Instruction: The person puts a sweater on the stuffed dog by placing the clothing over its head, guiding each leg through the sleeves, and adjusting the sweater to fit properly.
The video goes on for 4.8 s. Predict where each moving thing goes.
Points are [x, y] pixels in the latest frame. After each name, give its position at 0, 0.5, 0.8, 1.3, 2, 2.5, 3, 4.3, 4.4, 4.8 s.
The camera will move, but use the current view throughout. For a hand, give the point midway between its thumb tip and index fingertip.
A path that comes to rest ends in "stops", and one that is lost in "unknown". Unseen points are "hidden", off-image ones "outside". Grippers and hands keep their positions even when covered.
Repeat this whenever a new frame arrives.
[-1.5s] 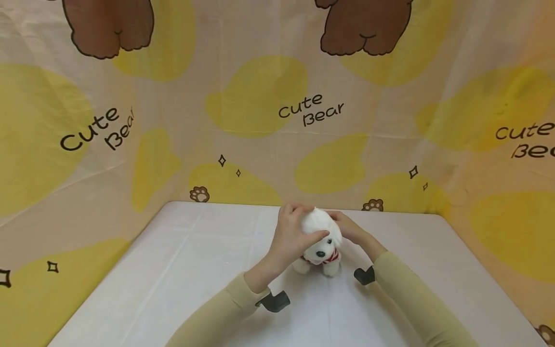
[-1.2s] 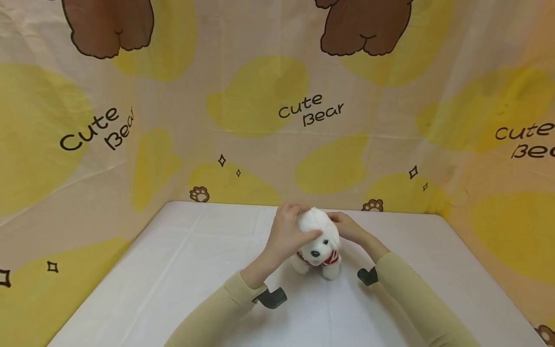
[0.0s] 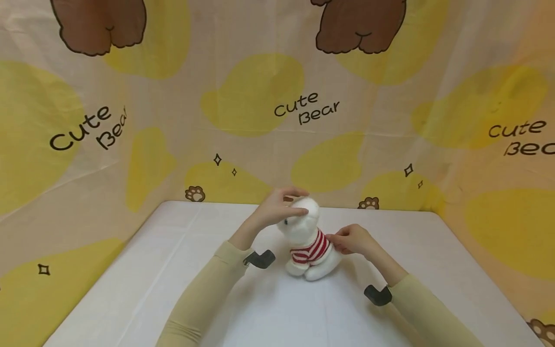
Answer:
red and white striped dog sweater: [314, 250] [315, 249] [319, 250] [319, 249] [322, 251] [323, 253] [322, 253] [307, 260] [306, 260] [309, 255]
left hand: [304, 204] [306, 211] [308, 212] [306, 212] [306, 213] [307, 214] [301, 210] [290, 208] [289, 209] [283, 213]
right hand: [327, 242] [331, 243] [343, 250] [333, 258] [328, 267] [334, 274] [328, 235] [305, 235] [303, 235] [303, 229]

